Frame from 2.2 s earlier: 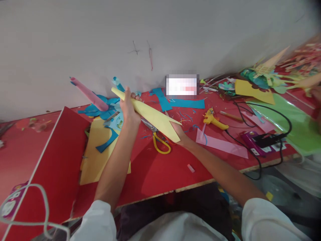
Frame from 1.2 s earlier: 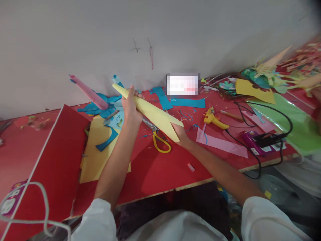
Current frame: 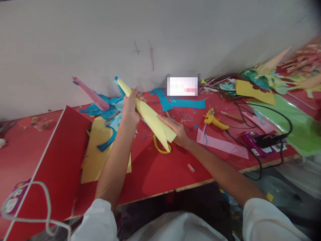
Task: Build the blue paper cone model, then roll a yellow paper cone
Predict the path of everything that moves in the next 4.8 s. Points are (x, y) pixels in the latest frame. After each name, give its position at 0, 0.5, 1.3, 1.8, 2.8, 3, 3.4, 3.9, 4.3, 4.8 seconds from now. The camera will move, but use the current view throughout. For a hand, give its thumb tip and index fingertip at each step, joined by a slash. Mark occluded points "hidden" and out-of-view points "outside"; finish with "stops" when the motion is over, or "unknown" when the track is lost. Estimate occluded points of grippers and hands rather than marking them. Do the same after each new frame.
yellow paper cone: (149, 116) (150, 114) (146, 111) (147, 112) (150, 113) (145, 112) (161, 129) (164, 129) stops
left hand: (135, 80)/(135, 92) (131, 82)/(129, 93) (121, 85)/(124, 94) (123, 83)/(126, 94) (130, 84)/(129, 95) (125, 84)/(124, 94) (165, 93)/(157, 101) (173, 99)/(165, 105) (173, 100)/(165, 105) (170, 97)/(162, 105)
right hand: (163, 130)/(158, 117) (168, 123)/(168, 117) (166, 124)/(164, 125) (161, 129)/(159, 121) (165, 126)/(164, 126) (179, 122)/(175, 125) (169, 116)/(158, 127) (161, 124)/(159, 123) (164, 123)/(158, 122) (170, 120)/(158, 127)

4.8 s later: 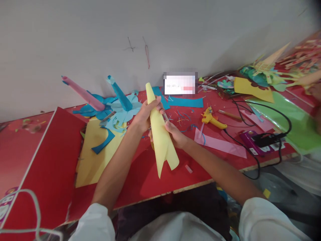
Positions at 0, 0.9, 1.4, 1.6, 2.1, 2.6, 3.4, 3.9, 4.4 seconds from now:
yellow paper cone: (159, 131) (162, 132) (163, 131) (164, 130) (166, 131) (165, 133) (163, 133) (162, 129) (164, 129)
left hand: (165, 97)/(157, 105) (169, 96)/(158, 101) (148, 87)/(159, 99) (153, 89)/(156, 104) (165, 98)/(160, 96) (166, 96)/(169, 102) (169, 97)/(161, 103) (172, 99)/(162, 103) (166, 95)/(156, 99)
right hand: (166, 122)/(154, 128) (158, 123)/(155, 126) (159, 121)/(156, 125) (160, 119)/(158, 125) (164, 116)/(160, 125) (164, 118)/(157, 127) (163, 124)/(156, 125) (155, 129)/(156, 125) (157, 125)/(158, 123)

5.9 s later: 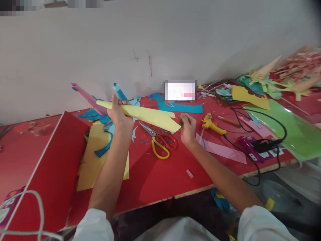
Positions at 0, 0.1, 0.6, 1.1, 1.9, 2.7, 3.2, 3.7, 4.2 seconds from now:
yellow paper cone: (143, 114) (143, 114) (144, 114) (153, 128) (165, 136) (164, 136) (162, 136) (164, 138) (167, 134)
left hand: (115, 92)/(116, 103) (113, 92)/(114, 102) (112, 89)/(121, 105) (139, 89)/(136, 100) (170, 104)/(162, 109) (171, 104)/(161, 108) (163, 99)/(156, 105) (170, 104)/(163, 107) (180, 113)/(172, 111)
right hand: (182, 113)/(181, 123) (176, 117)/(175, 124) (166, 125)/(166, 117) (181, 110)/(171, 120) (165, 129)/(158, 134) (165, 125)/(158, 136) (163, 131)/(156, 132) (161, 129)/(155, 131) (166, 123)/(162, 125)

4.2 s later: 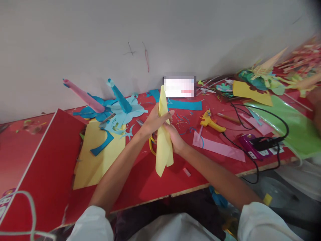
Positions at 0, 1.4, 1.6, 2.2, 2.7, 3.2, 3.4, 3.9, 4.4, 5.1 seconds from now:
yellow paper cone: (164, 133) (156, 124) (153, 123) (159, 142) stops
yellow hot glue gun: (210, 122) (210, 122) (210, 122) (209, 121) (200, 106) (181, 120) stops
left hand: (177, 111)/(169, 108) (167, 108)/(159, 101) (162, 106)/(155, 102) (167, 123)/(162, 123) (171, 126)/(166, 123) (171, 127)/(167, 126) (171, 126)/(167, 127) (172, 126)/(167, 128) (173, 127)/(168, 126) (173, 128)/(167, 125)
right hand: (162, 121)/(159, 123) (162, 120)/(152, 121) (167, 122)/(164, 124) (212, 127)/(211, 119) (193, 110)/(193, 111) (176, 124)/(178, 128) (173, 126)/(176, 129) (172, 126)/(176, 129) (176, 126)/(178, 127) (176, 126)/(176, 126)

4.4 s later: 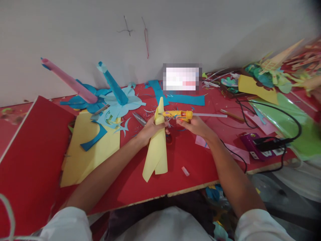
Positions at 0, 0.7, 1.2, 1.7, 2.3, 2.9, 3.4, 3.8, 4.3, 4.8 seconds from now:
yellow paper cone: (157, 141) (157, 141) (158, 141) (158, 141) (157, 141) (157, 140) (157, 140) (157, 140) (155, 132) (153, 128)
yellow hot glue gun: (181, 116) (180, 116) (180, 117) (180, 116) (182, 115) (185, 113) (196, 118) (210, 123) (212, 125) (212, 125)
left hand: (172, 123)/(166, 121) (172, 123)/(166, 120) (173, 123)/(166, 120) (172, 123)/(166, 121) (172, 123)/(166, 120) (172, 123)/(166, 121) (172, 123)/(166, 119) (171, 123)/(166, 118) (162, 114)/(156, 110) (161, 112)/(158, 105)
right hand: (176, 121)/(178, 123) (176, 121)/(176, 122) (175, 122)/(176, 122) (176, 121)/(176, 122) (176, 121)/(178, 121) (178, 118)/(178, 119) (193, 124)/(193, 118) (215, 127)/(213, 120) (163, 107)/(171, 121) (157, 122)/(150, 128)

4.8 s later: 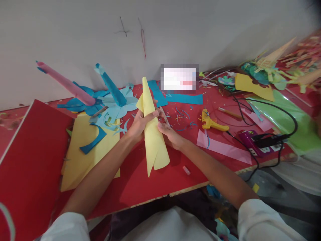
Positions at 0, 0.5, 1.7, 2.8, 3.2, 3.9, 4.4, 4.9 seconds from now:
yellow paper cone: (152, 129) (154, 130) (164, 122) (158, 125) stops
left hand: (161, 112)/(157, 106) (162, 112)/(158, 108) (167, 116)/(163, 96) (154, 103)/(149, 98) (146, 99)/(143, 92) (152, 101)/(147, 91) (156, 106)/(151, 90) (156, 105)/(157, 98)
right hand: (157, 123)/(149, 129) (159, 125)/(149, 133) (164, 113)/(152, 121) (159, 121)/(151, 130) (159, 121)/(152, 130) (159, 123)/(151, 130) (166, 115)/(151, 128) (167, 116)/(153, 132)

